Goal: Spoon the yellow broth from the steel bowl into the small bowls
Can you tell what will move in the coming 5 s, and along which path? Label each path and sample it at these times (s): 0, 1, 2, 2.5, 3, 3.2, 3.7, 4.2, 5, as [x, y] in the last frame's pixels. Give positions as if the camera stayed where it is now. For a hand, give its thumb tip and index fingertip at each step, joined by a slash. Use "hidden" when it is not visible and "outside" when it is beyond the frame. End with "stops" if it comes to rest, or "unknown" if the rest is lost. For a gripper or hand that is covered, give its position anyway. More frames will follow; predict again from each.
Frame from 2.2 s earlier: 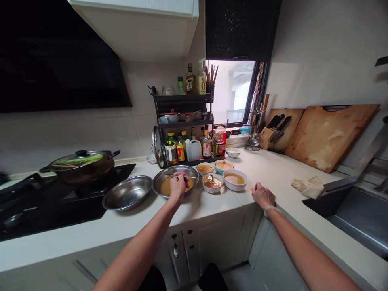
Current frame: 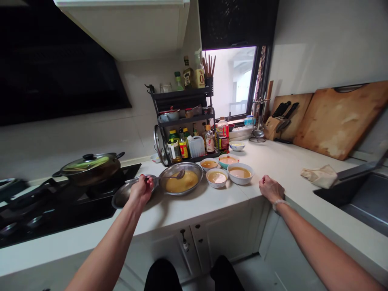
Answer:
small steel ladle: hidden [205, 178] [199, 174] [181, 171] [172, 178] [172, 175] [201, 177] [200, 176] [183, 172]
right hand: [262, 180]/[262, 182] [262, 179]/[262, 181] [254, 182]/[254, 183] stops

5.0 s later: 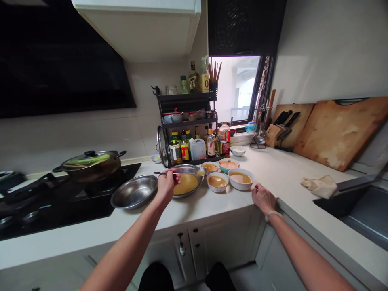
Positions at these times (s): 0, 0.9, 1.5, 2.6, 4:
small steel ladle: [184, 174] [192, 175] [204, 181] [185, 174] [204, 182]
left hand: [174, 171]/[176, 169] [179, 174]/[183, 172] [195, 179]/[199, 177] [174, 172]/[178, 170] [198, 181]/[200, 180]

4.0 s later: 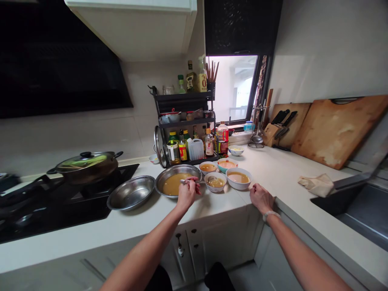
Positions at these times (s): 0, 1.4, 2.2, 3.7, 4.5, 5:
small steel ladle: [202, 183] [176, 175] [197, 178] [189, 175] [176, 176] [203, 181]
left hand: [196, 181]/[198, 180] [167, 176]/[171, 173] [191, 180]/[193, 178] [176, 173]/[179, 171] [169, 181]/[173, 177] [199, 183]/[202, 181]

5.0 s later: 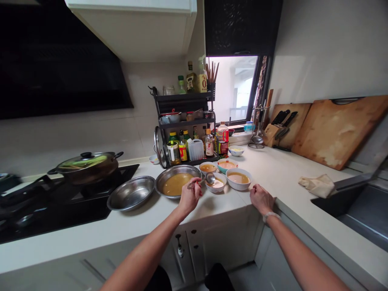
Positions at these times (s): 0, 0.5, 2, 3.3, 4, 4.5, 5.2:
small steel ladle: [203, 181] [201, 180] [174, 177] [201, 182] [198, 180] [179, 173] [191, 175]
left hand: [199, 183]/[202, 181] [190, 179]/[194, 176] [169, 181]/[172, 177] [191, 179]/[194, 177] [187, 177]/[191, 175] [168, 173]/[172, 170] [182, 178]/[185, 175]

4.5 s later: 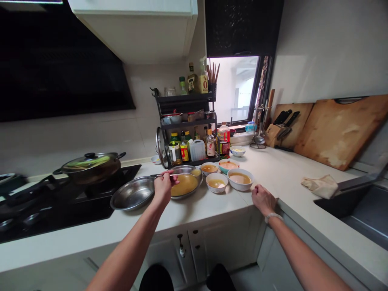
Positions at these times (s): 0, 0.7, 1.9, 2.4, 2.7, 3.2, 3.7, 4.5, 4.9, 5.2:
small steel ladle: [181, 174] [192, 175] [200, 181] [194, 176] [177, 176] [181, 177] [206, 182] [200, 180] [188, 176] [178, 177]
left hand: [170, 173]/[174, 171] [184, 178]/[186, 175] [190, 177]/[193, 176] [181, 175]/[184, 173] [168, 177]/[172, 174] [175, 183]/[180, 179] [203, 186]/[206, 183] [189, 178]/[192, 175] [176, 175]/[179, 173] [173, 180]/[176, 176]

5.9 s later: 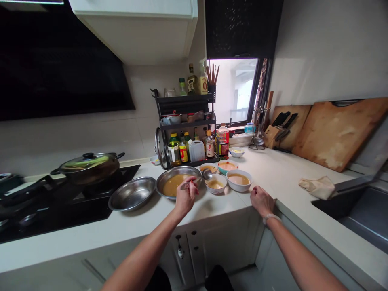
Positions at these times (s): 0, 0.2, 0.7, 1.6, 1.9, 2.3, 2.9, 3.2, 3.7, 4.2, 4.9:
small steel ladle: [198, 179] [206, 182] [201, 183] [185, 175] [175, 179] [180, 178] [207, 182] [205, 184] [202, 183] [201, 181] [195, 179]
left hand: [193, 182]/[197, 180] [203, 187]/[207, 184] [192, 180]/[196, 178] [173, 174]/[176, 172] [167, 179]/[171, 177] [176, 184]/[180, 180] [206, 188]/[209, 184] [198, 183]/[201, 182] [193, 179]/[195, 178] [192, 179]/[195, 177] [184, 177]/[187, 175]
right hand: [254, 190]/[253, 191] [254, 190]/[252, 191] [254, 190]/[252, 191] [254, 190]/[253, 191] [254, 190]/[253, 191] [255, 190]/[253, 191] [254, 190]/[252, 191] [254, 191]/[252, 191] [245, 193]/[243, 193] [218, 186]/[219, 186] [216, 189]/[218, 186]

